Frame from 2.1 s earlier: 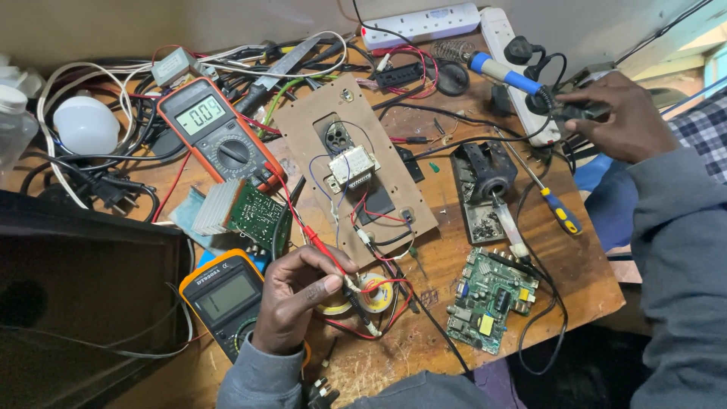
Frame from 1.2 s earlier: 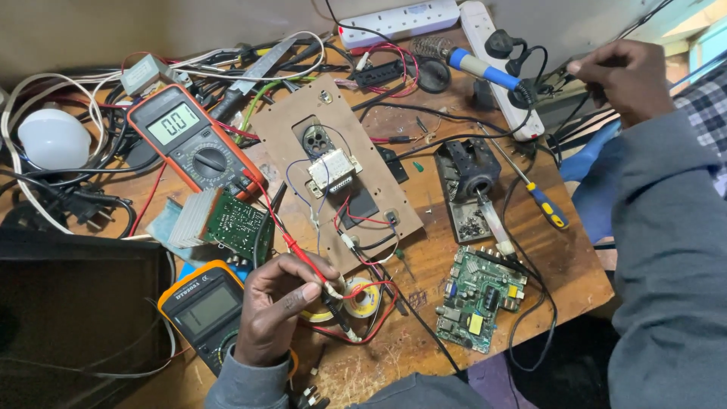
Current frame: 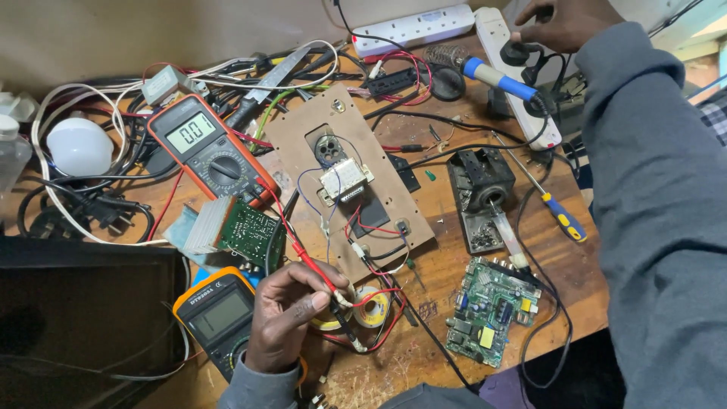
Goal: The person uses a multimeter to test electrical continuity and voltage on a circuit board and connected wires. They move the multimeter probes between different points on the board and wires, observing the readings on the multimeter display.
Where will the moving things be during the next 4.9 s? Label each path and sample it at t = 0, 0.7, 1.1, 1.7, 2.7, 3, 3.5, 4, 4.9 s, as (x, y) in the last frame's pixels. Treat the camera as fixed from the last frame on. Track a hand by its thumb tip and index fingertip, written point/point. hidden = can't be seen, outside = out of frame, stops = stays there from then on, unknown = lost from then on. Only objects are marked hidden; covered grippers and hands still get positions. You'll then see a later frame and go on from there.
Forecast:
red multimeter probe: (316, 268) (311, 263) (309, 261) (311, 261) (311, 262) (307, 264) (301, 269) stops
black multimeter probe: (343, 320) (340, 317) (338, 316) (340, 317) (339, 317) (335, 320) (330, 327) (330, 327) (327, 320)
black power plug: (543, 14) (528, 5) (510, 18) (506, 21) (496, 27) (482, 35) stops
left hand: (325, 295)/(324, 291) (324, 294)/(323, 289) (323, 292)/(322, 289) (325, 292)/(323, 288) (324, 291)/(324, 288) (321, 294)/(319, 291) (314, 298)/(314, 294) (315, 300)/(314, 295) (307, 290)/(308, 288)
right hand: (516, 36)/(521, 21) (524, 25)/outside (521, 30)/(503, 8) (510, 29)/(498, 12) (500, 36)/(495, 18) outside (316, 202)/(346, 158) (307, 199)/(346, 167) (377, 213)/(372, 196)

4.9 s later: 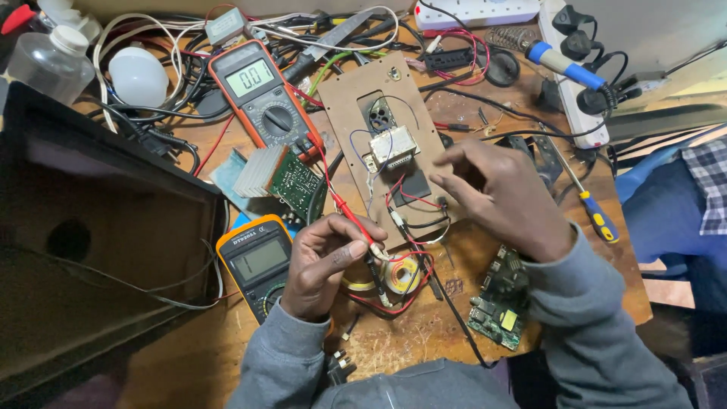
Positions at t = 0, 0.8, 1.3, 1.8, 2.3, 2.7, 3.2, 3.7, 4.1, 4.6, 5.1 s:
red multimeter probe: (354, 220) (354, 222) (462, 214) (503, 161) (475, 146) (457, 140) (463, 145) (464, 150) (474, 154) (500, 160) hidden
black multimeter probe: (376, 276) (372, 276) (376, 271) (366, 269) stops
left hand: (360, 245)/(360, 244) (358, 246)/(357, 243) (369, 245)/(369, 244) (366, 238)/(361, 239) (373, 247)/(372, 243) (375, 248)/(373, 242) (371, 241)/(370, 238) (370, 235)/(372, 233) (365, 232)/(365, 233) (358, 232)/(358, 233) (358, 238)/(358, 240)
right hand: (439, 180)/(435, 162) (386, 258)/(379, 231) (471, 238)/(454, 238) (507, 151)/(489, 132) (433, 132)/(436, 125) (419, 125)/(426, 121) (427, 125)/(435, 120) (429, 133)/(439, 125) (439, 139)/(449, 134) (461, 144)/(472, 145) (446, 250)/(447, 252)

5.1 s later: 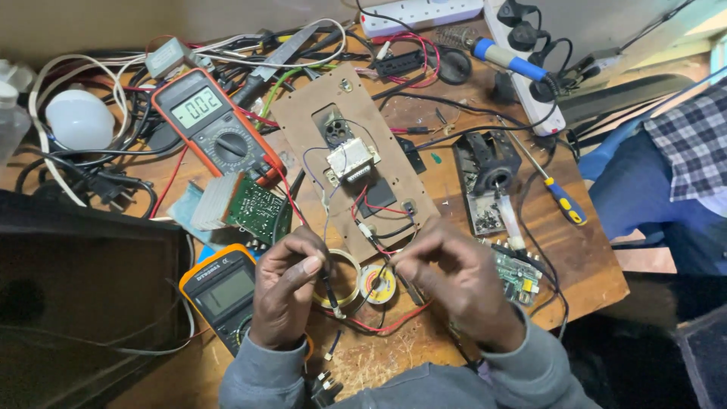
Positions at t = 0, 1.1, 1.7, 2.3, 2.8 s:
red multimeter probe: hidden (416, 305) (461, 211) stops
black multimeter probe: (329, 290) (340, 296) (313, 300) (320, 300) (325, 297)
left hand: (317, 261)/(317, 263) (326, 266)/(323, 267) (292, 271)/(295, 273) (303, 268)/(303, 268) (310, 266)/(310, 265)
right hand: (402, 264)/(404, 266) (394, 302)/(386, 283) (573, 91)/(563, 97) (504, 21)/outside (624, 31)/(633, 5)

